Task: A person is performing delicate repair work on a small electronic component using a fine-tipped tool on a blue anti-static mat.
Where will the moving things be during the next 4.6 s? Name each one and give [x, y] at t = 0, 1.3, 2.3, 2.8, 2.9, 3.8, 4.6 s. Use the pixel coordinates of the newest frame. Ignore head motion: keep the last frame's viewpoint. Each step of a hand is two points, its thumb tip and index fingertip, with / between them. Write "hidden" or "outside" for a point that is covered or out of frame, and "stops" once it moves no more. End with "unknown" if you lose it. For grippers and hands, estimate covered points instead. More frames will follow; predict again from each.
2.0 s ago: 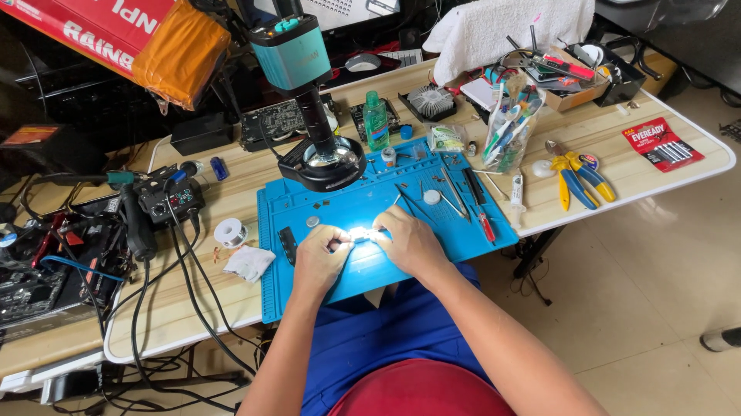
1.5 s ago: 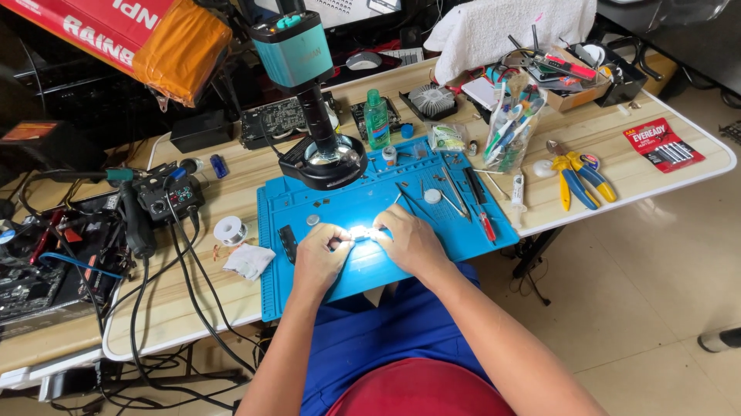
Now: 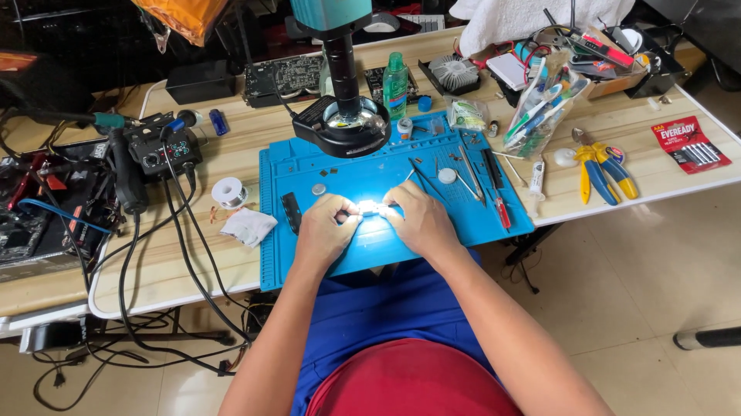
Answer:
left hand: [357, 218]/[356, 214] [357, 217]/[351, 214] [365, 216]/[354, 202] [360, 216]/[347, 201] [358, 213]/[345, 206] [359, 211]/[358, 202] [360, 213]/[359, 206]
right hand: [388, 214]/[387, 204] [388, 215]/[387, 204] [387, 215]/[387, 205] [386, 205]/[388, 206] [386, 203]/[388, 206] [394, 192]/[394, 193] [428, 188]/[428, 181]

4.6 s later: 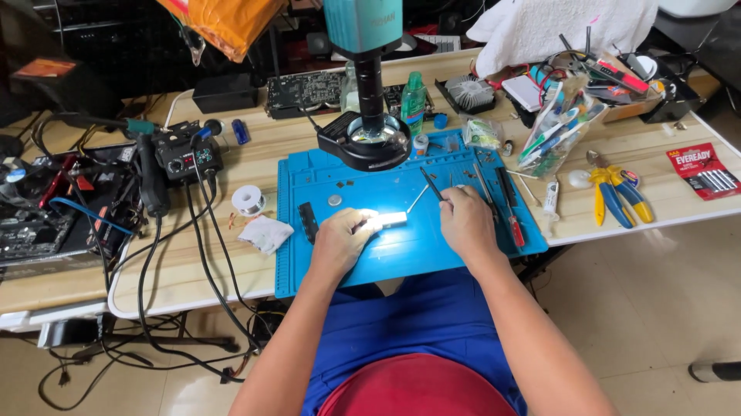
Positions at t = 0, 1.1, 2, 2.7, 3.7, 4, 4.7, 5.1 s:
black fine-tipped tool: [435, 190] [467, 155] [389, 86] [388, 88] [469, 168] [457, 208] [420, 183] [416, 193]
right hand: [444, 203]/[444, 196] [453, 172]/[445, 173] [359, 100]/[387, 123] [358, 103]/[386, 118] [456, 172]/[444, 187] [445, 219]/[454, 218] [403, 196]/[400, 191] [397, 202]/[396, 201]

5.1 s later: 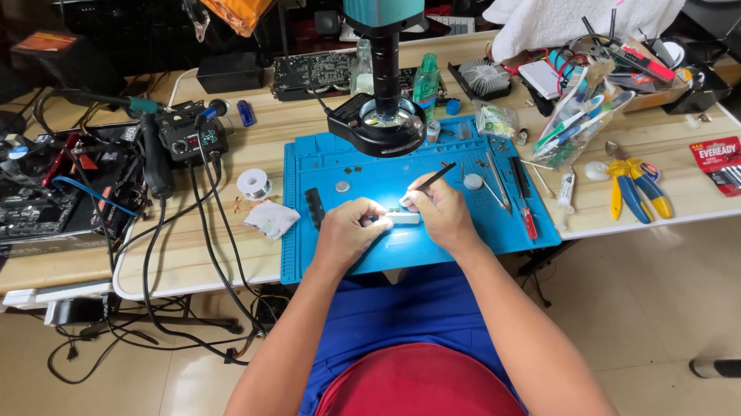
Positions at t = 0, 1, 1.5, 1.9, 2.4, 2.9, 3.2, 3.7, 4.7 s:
black fine-tipped tool: [431, 181] [423, 182] [422, 174] [415, 172] stops

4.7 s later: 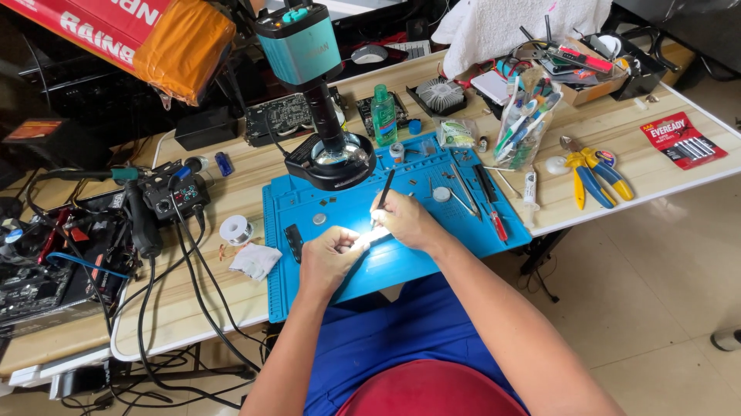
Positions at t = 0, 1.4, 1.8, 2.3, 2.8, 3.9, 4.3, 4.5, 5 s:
black fine-tipped tool: [383, 195] [422, 224] [396, 238] [387, 238] [384, 232] [374, 238] stops
right hand: [377, 215]/[369, 214] [402, 232]/[403, 226] [388, 242]/[387, 242] [377, 238]/[378, 238] [379, 234]/[377, 234] [375, 234]/[377, 243] stops

